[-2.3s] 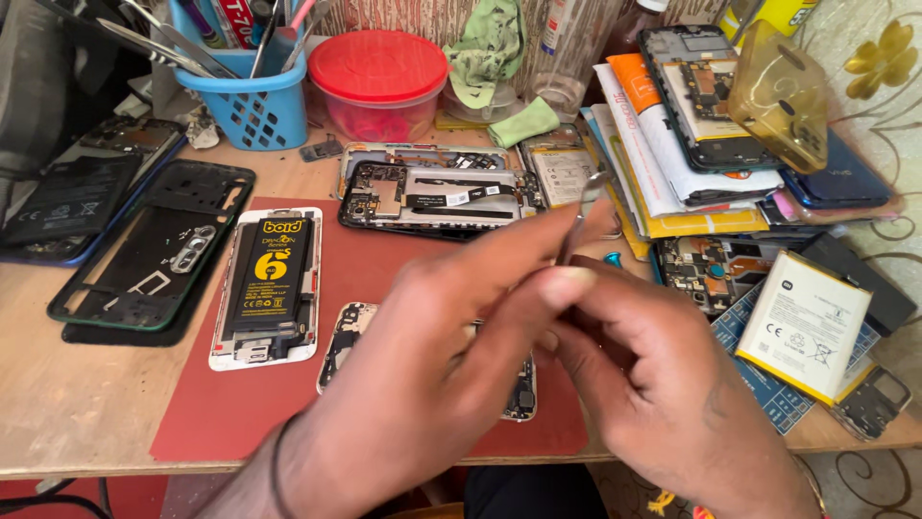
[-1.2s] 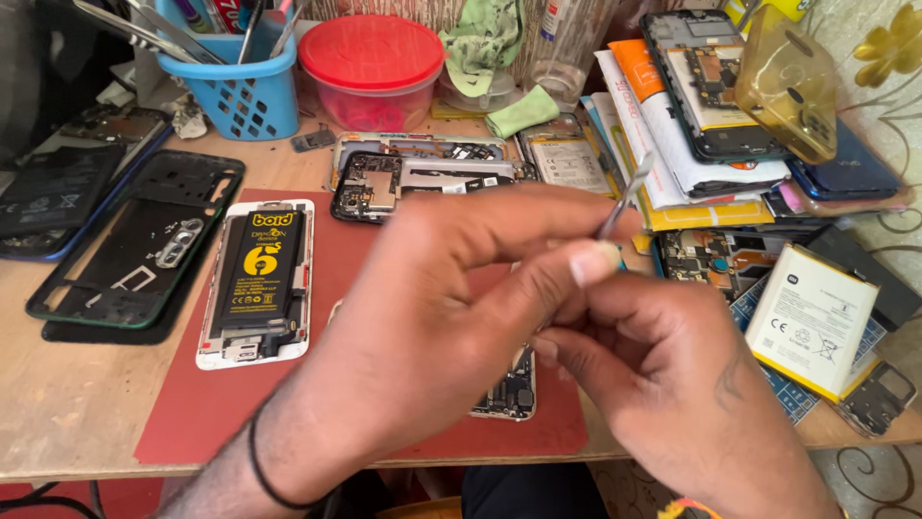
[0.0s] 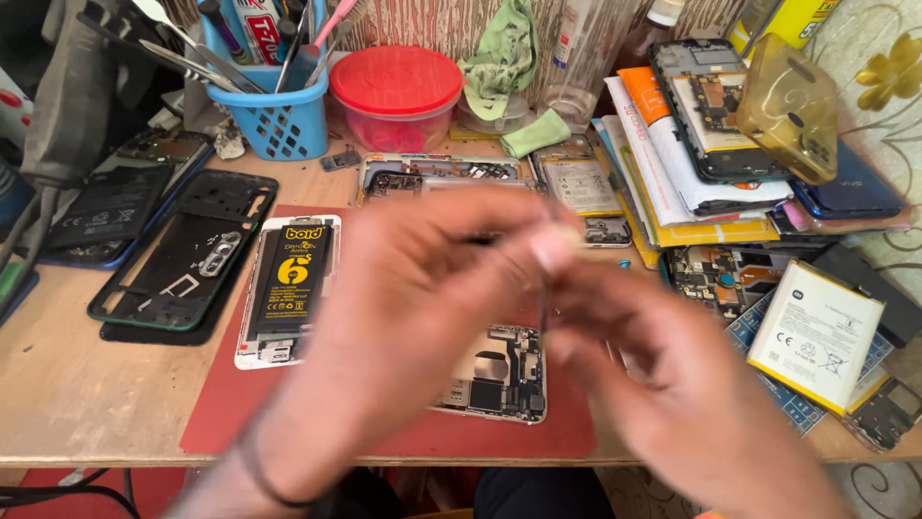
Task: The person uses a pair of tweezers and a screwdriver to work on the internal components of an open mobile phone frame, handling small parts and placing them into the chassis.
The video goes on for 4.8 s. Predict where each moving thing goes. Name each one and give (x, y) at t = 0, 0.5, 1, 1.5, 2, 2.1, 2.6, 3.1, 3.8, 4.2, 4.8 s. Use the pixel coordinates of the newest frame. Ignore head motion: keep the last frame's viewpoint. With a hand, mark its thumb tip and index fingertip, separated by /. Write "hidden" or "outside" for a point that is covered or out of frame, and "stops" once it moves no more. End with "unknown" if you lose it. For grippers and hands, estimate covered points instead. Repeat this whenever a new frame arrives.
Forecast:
silver straight tweezers: (549, 267) hidden hidden hidden hidden hidden (757, 223) (653, 384) (600, 393) stops
right hand: (564, 346)/(540, 293) (623, 303)/(615, 259) (604, 303)/(582, 263) (586, 317)/(567, 274) (642, 282)/(621, 254) (628, 291)/(613, 246) (688, 275)/(640, 256) (655, 403)/(640, 363) (619, 420)/(599, 379) (617, 414)/(598, 371) (625, 411)/(600, 370)

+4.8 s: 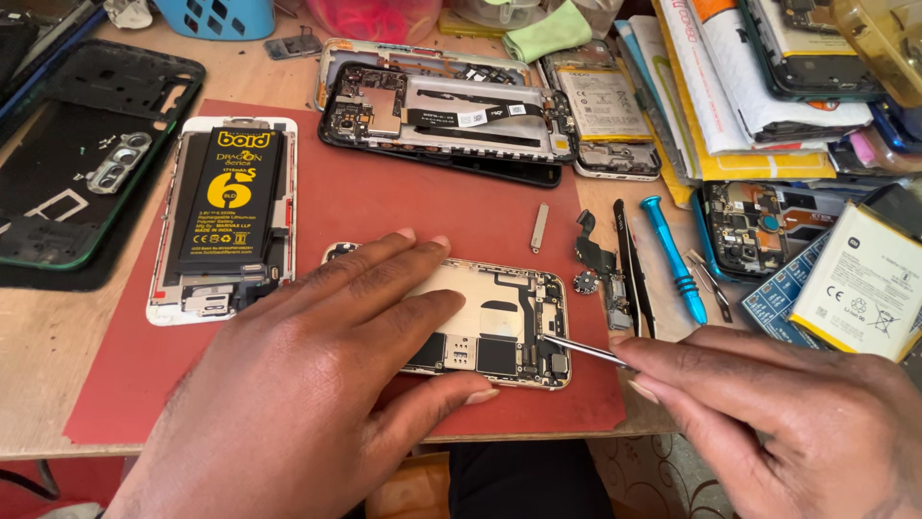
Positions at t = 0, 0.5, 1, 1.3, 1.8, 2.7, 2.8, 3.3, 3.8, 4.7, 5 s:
silver straight tweezers: (627, 363) (631, 363) (625, 362) (622, 353) (620, 342) (616, 367) (618, 360) (689, 291) (734, 482) (667, 276) (662, 263)
left hand: (472, 398)/(441, 303) (473, 398)/(442, 301) (473, 397)/(442, 300) (473, 399)/(442, 300) (475, 402)/(444, 293) (471, 405)/(443, 296) (472, 405)/(444, 298) (475, 404)/(446, 302) (525, 472)/(531, 429) (524, 411)/(502, 346) (523, 413)/(503, 346)
right hand: (656, 388)/(629, 338) (658, 393)/(629, 338) (661, 390)/(624, 343) (675, 383)/(627, 339) (671, 362)/(620, 330) (658, 405)/(631, 377) (670, 392)/(639, 366) (728, 359)/(697, 283) (692, 507)/(646, 424) (655, 291)/(642, 241) (653, 273)/(633, 239)

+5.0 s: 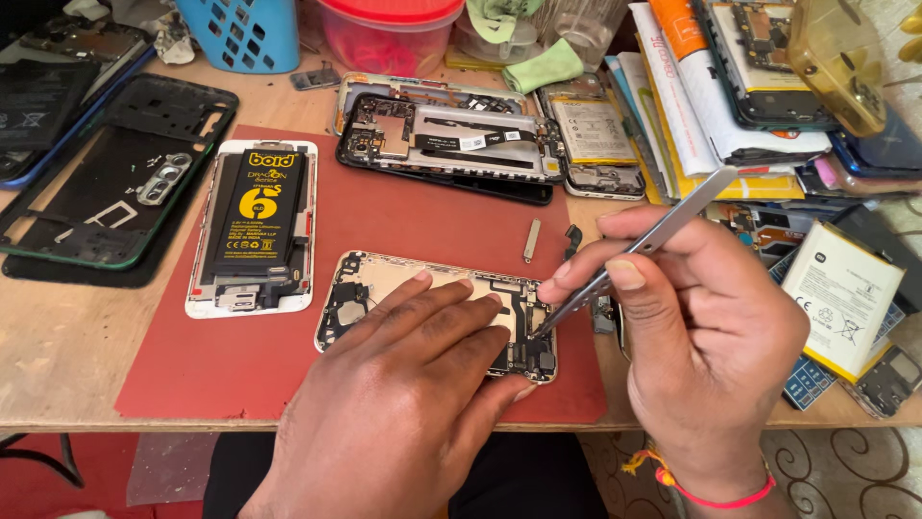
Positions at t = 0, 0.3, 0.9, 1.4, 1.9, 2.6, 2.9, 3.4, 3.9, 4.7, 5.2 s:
silver straight tweezers: (631, 255) (613, 256) (651, 216) (636, 224) (615, 242) (596, 252) (600, 253) (607, 249) (594, 250) stops
left hand: (516, 392)/(499, 335) (511, 387)/(500, 331) (649, 227)/(666, 179) (622, 230)/(646, 193) (647, 188)/(659, 166) (643, 196)/(676, 152) (639, 203)/(671, 147) (653, 212)/(671, 158) (640, 203)/(666, 167) (638, 212)/(664, 176) (636, 201)/(688, 166)
right hand: (623, 262)/(608, 236) (604, 264)/(586, 243) (605, 269)/(605, 228) (598, 266)/(598, 220) (592, 284)/(591, 216) (576, 314)/(573, 238) (575, 304)/(573, 230) (576, 301)/(571, 234) (570, 295)/(565, 229) (573, 297)/(568, 225) (573, 297)/(565, 244)

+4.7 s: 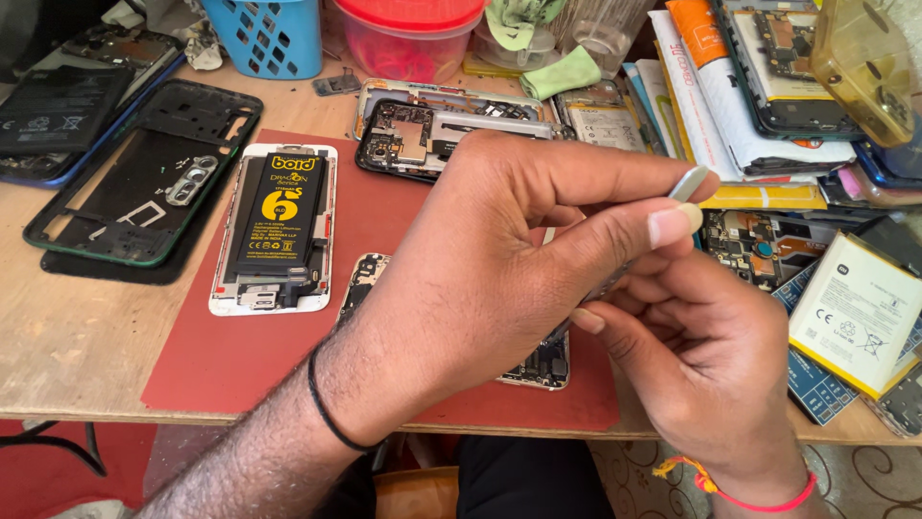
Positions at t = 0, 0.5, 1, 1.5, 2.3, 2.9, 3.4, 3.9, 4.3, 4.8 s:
silver straight tweezers: (622, 270) (619, 268) (615, 263) (612, 273) (620, 264) (617, 266) (613, 270) (610, 273) (607, 277) (702, 217)
left hand: (665, 228)/(692, 192) (664, 217)/(717, 183) (658, 200)/(711, 204) (672, 213)/(708, 215) (669, 196)/(729, 188) (669, 196)/(732, 188) (665, 201)/(720, 199) (663, 208)/(708, 211) (669, 211)/(707, 205) (722, 232)/(731, 209)
right hand: (593, 311)/(589, 238) (592, 310)/(586, 257) (578, 308)/(568, 290) (581, 313)/(570, 298) (584, 312)/(573, 276) (582, 313)/(572, 284) (581, 312)/(565, 297) (577, 312)/(566, 295) (587, 318)/(571, 281) (620, 298)/(618, 242)

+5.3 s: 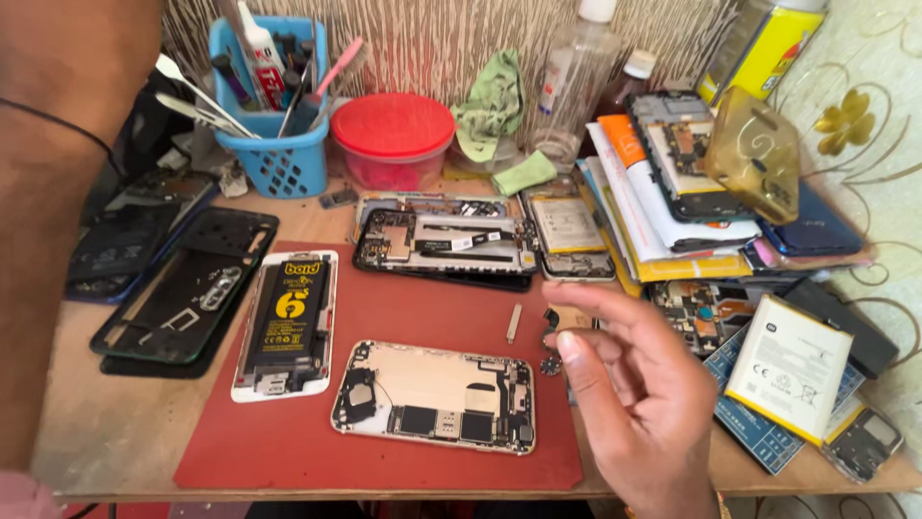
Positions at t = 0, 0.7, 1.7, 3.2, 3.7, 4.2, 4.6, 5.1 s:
black curved tweezers: hidden (594, 355) (644, 260) (555, 412) (583, 427) (603, 423) (582, 424) (599, 430)
open gold phone chassis: (434, 396) (434, 396) (408, 340) (398, 411) (418, 427) (419, 430) (424, 435) (424, 443)
right hand: (567, 343)/(568, 290) (705, 292)/(690, 282) (693, 280)/(639, 269) (585, 451)/(569, 386) (630, 430)/(600, 412) (596, 441)/(574, 400) (579, 438)/(559, 386) (595, 449)/(568, 405)

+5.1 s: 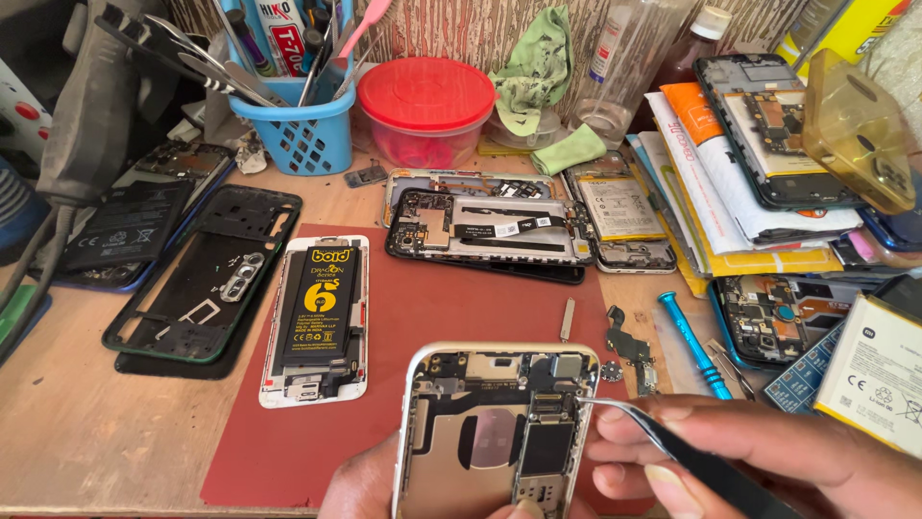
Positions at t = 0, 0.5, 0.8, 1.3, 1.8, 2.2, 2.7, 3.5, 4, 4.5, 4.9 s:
black curved tweezers: (691, 460) (678, 466) (697, 456) (684, 461) (708, 453) (696, 456) (691, 458) (633, 468) (648, 459) (661, 481) (667, 485)
open gold phone chassis: (487, 470) (491, 469) (495, 470) (492, 467) (489, 466) (490, 469) (490, 471) (482, 457) (481, 452) hidden hidden
left hand: (523, 488)/(519, 398) (527, 500)/(520, 395) (528, 500)/(525, 395) (522, 497)/(510, 389) (495, 462)/(515, 386) (525, 501)/(515, 392) (533, 500)/(515, 401) (523, 493)/(518, 408) (505, 480)/(503, 410) unknown
right hand: (671, 473)/(640, 420) (665, 467)/(651, 427) (677, 466)/(654, 417) (661, 461)/(645, 423) (677, 458)/(656, 412) (668, 454)/(663, 403) (652, 460)/(636, 416) (652, 492)/(645, 398) (630, 453)/(640, 403) (653, 517)/(630, 448) (685, 504)/(647, 444)

